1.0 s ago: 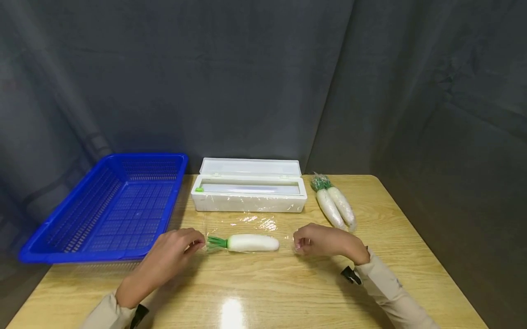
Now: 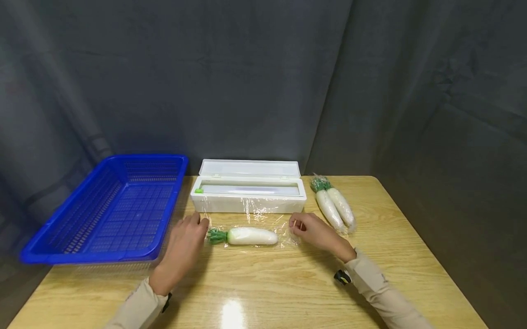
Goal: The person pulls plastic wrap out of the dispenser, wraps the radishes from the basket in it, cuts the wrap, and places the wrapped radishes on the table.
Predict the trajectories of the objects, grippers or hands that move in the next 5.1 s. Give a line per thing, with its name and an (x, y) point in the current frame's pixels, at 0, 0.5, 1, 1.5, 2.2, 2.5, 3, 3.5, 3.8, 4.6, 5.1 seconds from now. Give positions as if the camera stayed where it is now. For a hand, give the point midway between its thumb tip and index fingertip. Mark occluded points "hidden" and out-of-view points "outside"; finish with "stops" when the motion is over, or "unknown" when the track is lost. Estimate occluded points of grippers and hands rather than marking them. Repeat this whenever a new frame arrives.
white radish with green top: (246, 237) (246, 237) (247, 236) (247, 234) (247, 232) (245, 230) (245, 228) stops
left hand: (199, 232) (213, 230) (235, 243) (233, 238) (230, 233) (232, 233) (237, 228) (238, 228) (239, 228) (230, 223) (232, 225)
right hand: (295, 231) (293, 224) (270, 239) (268, 239) (265, 235) (260, 234) (261, 229) (260, 229) (261, 228) (271, 228) (272, 225)

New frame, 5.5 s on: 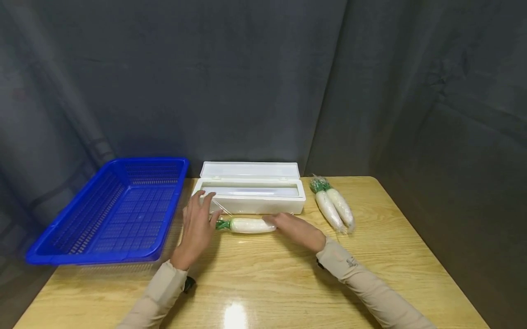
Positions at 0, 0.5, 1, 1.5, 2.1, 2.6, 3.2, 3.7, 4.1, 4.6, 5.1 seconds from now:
left hand: (219, 203) (204, 193) stops
right hand: (272, 227) (270, 228) (271, 230) (257, 216) (227, 197) (205, 194) (195, 193) (200, 194) (203, 192) (219, 194) (230, 194)

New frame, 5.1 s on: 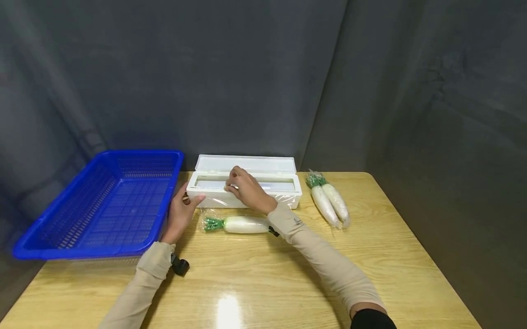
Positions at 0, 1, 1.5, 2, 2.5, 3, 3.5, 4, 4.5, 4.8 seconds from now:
right hand: (226, 189) (244, 190) (253, 191) (264, 191) (270, 191) (277, 192) (293, 193) (300, 194) (299, 192) (290, 192)

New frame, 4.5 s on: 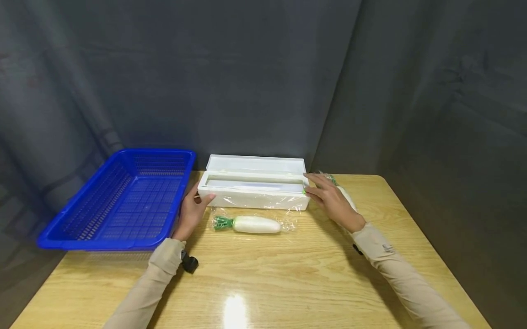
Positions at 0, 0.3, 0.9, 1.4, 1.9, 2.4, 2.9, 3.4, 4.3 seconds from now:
left hand: (209, 188) (208, 189) (206, 189) (236, 210) (249, 229) (248, 229) (248, 228) (249, 227) (253, 230)
right hand: (309, 193) (299, 194) (286, 199) (274, 212) (262, 229) (268, 224) (265, 227) stops

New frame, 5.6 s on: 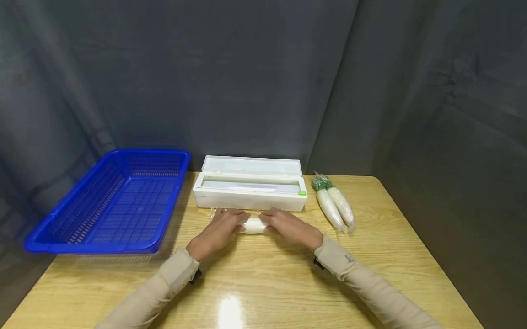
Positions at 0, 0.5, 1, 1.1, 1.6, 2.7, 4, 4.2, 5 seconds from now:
left hand: (249, 225) (247, 228) (249, 225) (249, 224) (249, 224) (246, 226) (247, 225) (242, 226) (232, 227)
right hand: (264, 230) (264, 228) (268, 230) (265, 230) (265, 230) (267, 231) (280, 222) (281, 220) (289, 223)

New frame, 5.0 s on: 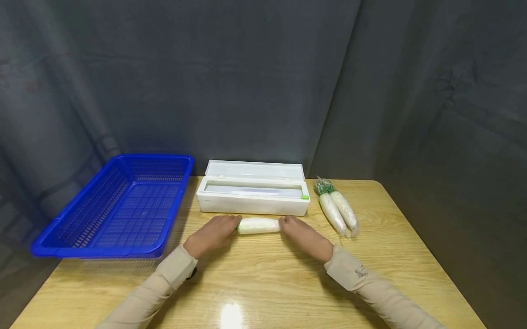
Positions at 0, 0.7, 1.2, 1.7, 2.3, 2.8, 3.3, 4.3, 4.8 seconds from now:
white radish with green top: (252, 226) (252, 226) (252, 227) (253, 227) (253, 226) (254, 225) (254, 226) (286, 197) (302, 191)
clear plastic wrap sheet: (256, 226) (256, 226) (256, 227) (257, 227) (257, 226) (257, 225) (255, 226) (286, 197) (302, 191)
left hand: (235, 230) (235, 229) (241, 229) (253, 229) (252, 227) (252, 226) (253, 221) (232, 194) (227, 196)
right hand: (292, 226) (289, 227) (291, 230) (291, 234) (296, 229) (270, 229) (261, 230) (301, 211) (316, 202)

